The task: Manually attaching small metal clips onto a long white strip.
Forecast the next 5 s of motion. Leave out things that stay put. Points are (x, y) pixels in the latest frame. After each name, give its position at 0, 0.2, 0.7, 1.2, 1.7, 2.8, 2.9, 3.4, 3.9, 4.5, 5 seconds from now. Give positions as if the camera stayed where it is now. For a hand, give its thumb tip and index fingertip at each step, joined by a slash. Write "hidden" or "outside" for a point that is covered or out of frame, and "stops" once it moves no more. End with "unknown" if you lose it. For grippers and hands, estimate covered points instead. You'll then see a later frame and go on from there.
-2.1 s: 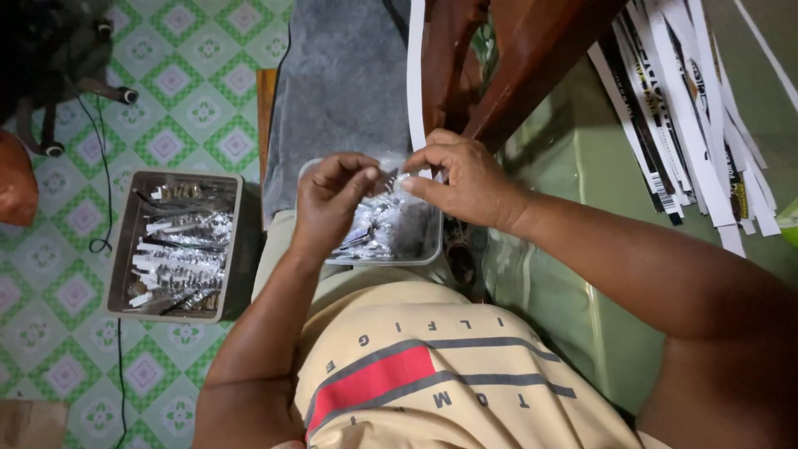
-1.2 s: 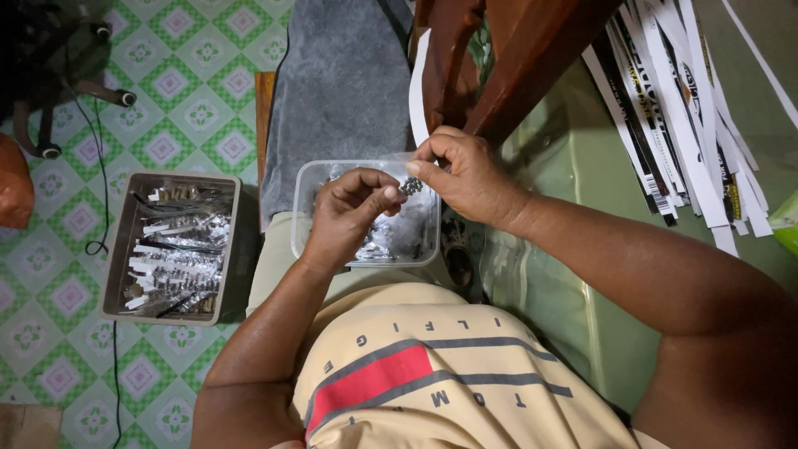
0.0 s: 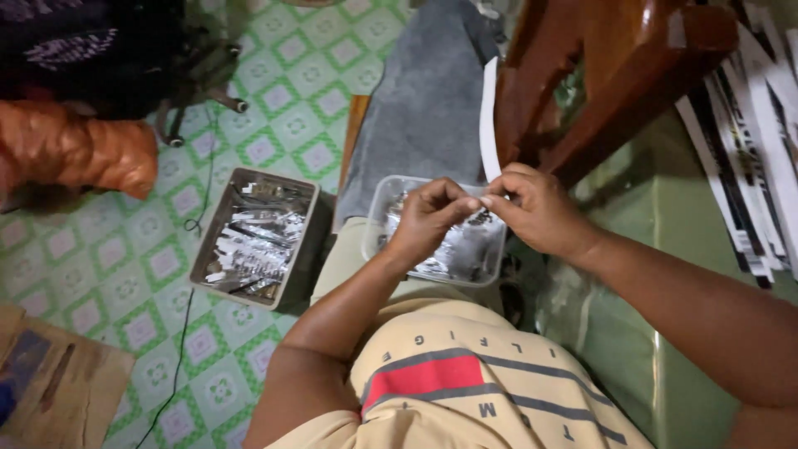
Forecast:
long white paper strip: (487, 122) (481, 117) (493, 119) (491, 122) (493, 151) (491, 144) (501, 141) (493, 129) (486, 133) (496, 122) (501, 120)
right hand: (486, 198)/(487, 197) (482, 197)/(483, 197) (481, 199)/(484, 194) (486, 209)/(491, 206) (489, 231)/(496, 236) (495, 228)/(503, 234) (496, 220)/(500, 224) (490, 207)/(495, 204) (490, 201)/(492, 208) (494, 195)/(498, 197) (495, 190)/(497, 192)

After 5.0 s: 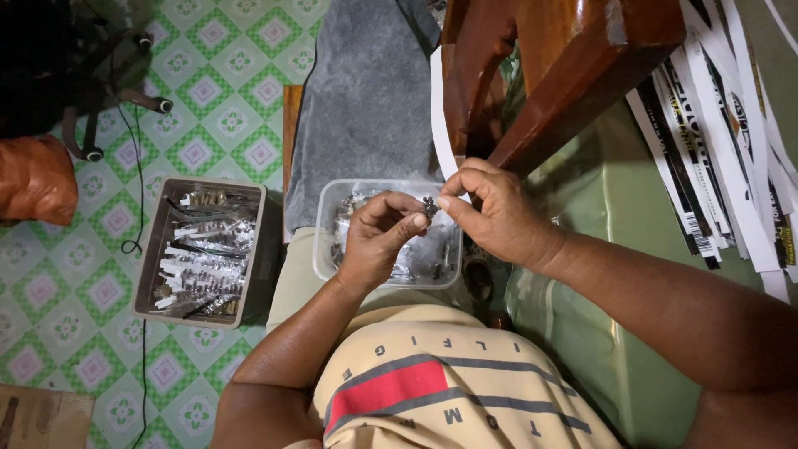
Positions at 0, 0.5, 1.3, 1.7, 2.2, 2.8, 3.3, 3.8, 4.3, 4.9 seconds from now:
long white paper strip: (438, 118) (438, 117) (432, 118) (423, 117) (429, 122) (427, 121) (424, 121) (415, 122) (426, 121) (421, 115)
left hand: (423, 217)/(421, 204) (428, 215)/(421, 205) (433, 219)/(430, 199) (432, 211)/(429, 204) (427, 212)/(424, 210) (417, 217)/(415, 218) (422, 211)/(422, 205) (408, 199)/(408, 213) (413, 209)/(415, 199) (416, 214)/(411, 214)

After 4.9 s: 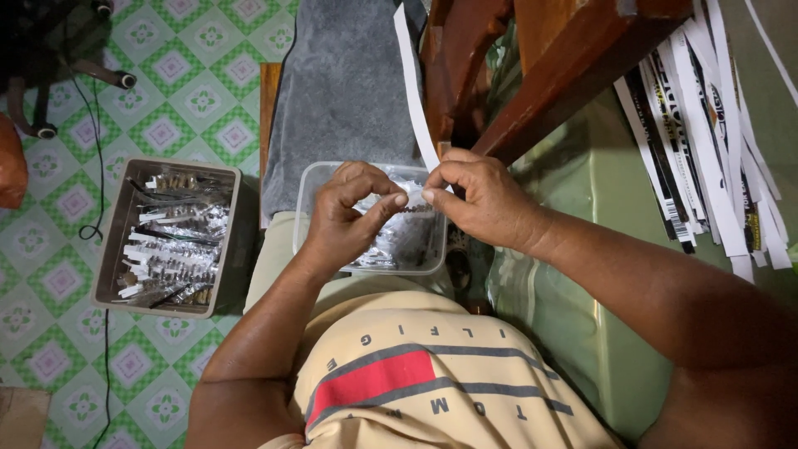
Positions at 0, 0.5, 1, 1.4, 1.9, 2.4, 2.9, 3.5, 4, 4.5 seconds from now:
long white paper strip: (413, 94) (414, 93) (418, 87) (421, 89) (416, 87) (417, 87) (400, 87) (392, 88) (382, 97) (375, 85)
left hand: (406, 197)/(400, 197) (411, 201)/(403, 197) (406, 211)/(400, 213) (426, 204)/(420, 199) (425, 202)/(418, 199) (423, 200)/(417, 199) (416, 197)/(410, 200) (413, 195)/(407, 198) (417, 199)/(409, 203) (412, 192)/(406, 200)
right hand: (428, 191)/(428, 194) (423, 195)/(423, 194) (431, 180)/(403, 164) (430, 183)/(417, 120) (426, 187)/(417, 117) (425, 189)/(427, 100) (418, 197)/(411, 168) (422, 187)/(421, 184) (423, 189)/(420, 185) (425, 185)/(418, 178)

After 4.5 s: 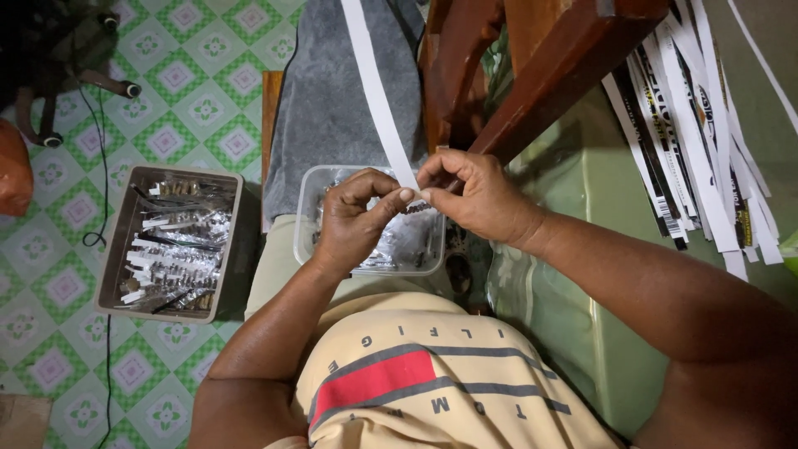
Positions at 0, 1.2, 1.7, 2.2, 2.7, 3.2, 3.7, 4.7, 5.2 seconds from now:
long white paper strip: (373, 90) (381, 122) (389, 91) (383, 93) (388, 101) (386, 105) (389, 97) (374, 94) (373, 93)
small metal stapler: hidden hidden hidden hidden (365, 243) (356, 240) (345, 212) (373, 205) (372, 204)
left hand: (409, 192)/(403, 200) (406, 212)/(400, 208) (358, 244)/(351, 231) (361, 252)/(351, 234) (362, 261)/(361, 242) (359, 252)/(357, 232) (339, 216)/(351, 196) (393, 225)/(383, 181) (385, 226)/(375, 182)
right hand: (422, 187)/(416, 180) (424, 198)/(423, 199) (425, 198)/(427, 198) (423, 200)/(425, 198) (426, 195)/(424, 195) (425, 196)/(422, 194) (427, 198)/(426, 195) stops

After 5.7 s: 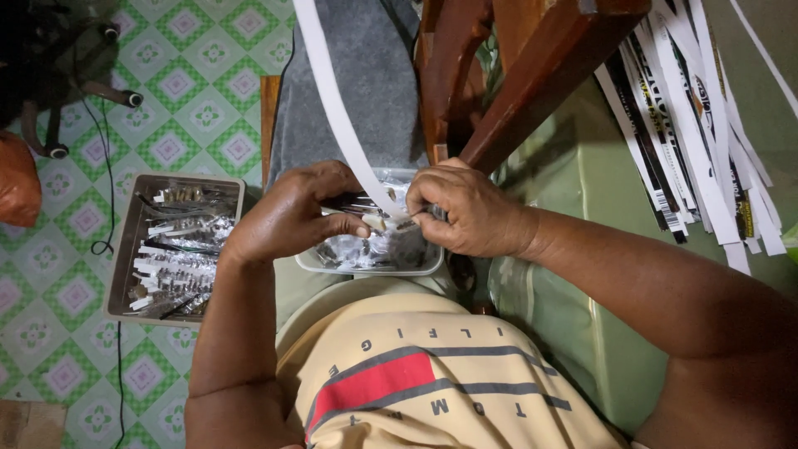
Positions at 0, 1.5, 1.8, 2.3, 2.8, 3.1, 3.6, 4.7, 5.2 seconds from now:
long white paper strip: (330, 100) (350, 93) (324, 95) (356, 97) (355, 101) (345, 104) (374, 97) (405, 110) (398, 118)
small clear packet of dark pieces: (401, 221) (411, 212) (411, 212) (416, 205) (416, 205) (410, 205) (417, 211) (420, 199) (419, 202)
small metal stapler: (362, 212) (385, 203) (385, 204) (383, 205) (383, 210) (378, 213) (393, 211) (351, 243) (353, 245)
left hand: (374, 236)/(371, 198) (410, 220)/(386, 198) (410, 216)/(390, 196) (406, 214)/(382, 199) (406, 224)/(380, 211) (405, 224)/(380, 213) (410, 219)/(394, 208) (347, 256)/(350, 234) (340, 252)/(351, 231)
right hand: (414, 215)/(416, 213) (416, 200)/(416, 198) (415, 202)/(415, 200) (404, 222)/(413, 188) (396, 228)/(412, 202) (389, 232)/(400, 202) (406, 196)/(408, 189) (418, 163)/(419, 158) (418, 171)/(423, 166)

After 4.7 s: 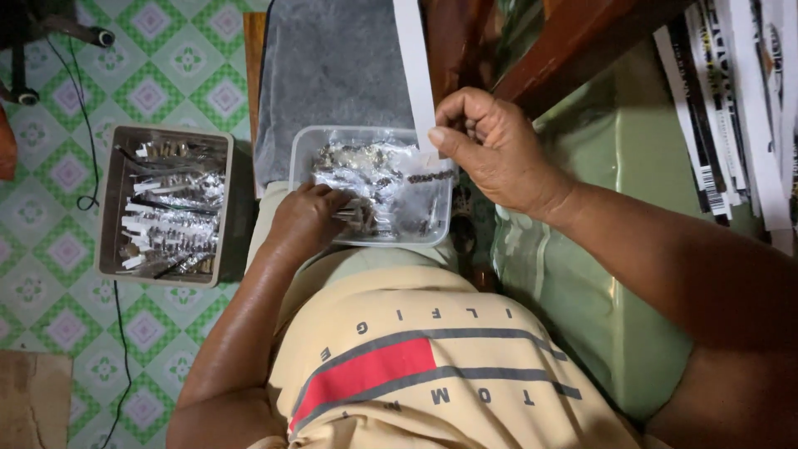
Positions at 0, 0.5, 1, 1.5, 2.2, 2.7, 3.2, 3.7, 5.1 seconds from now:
long white paper strip: (414, 62) (405, 73) (410, 68) (407, 66) (406, 66) (405, 61) (406, 62) (410, 63) (405, 31)
small clear packet of brown pieces: hidden hidden hidden hidden hidden hidden hidden (357, 156) (370, 175)
left hand: (344, 225)/(347, 203) (337, 221)/(348, 198) (332, 177)/(333, 153) (356, 175)/(352, 153) (367, 166)/(357, 152) (385, 180)/(380, 150) (376, 167)/(374, 161) (355, 142)/(356, 145) (326, 198)/(362, 170)

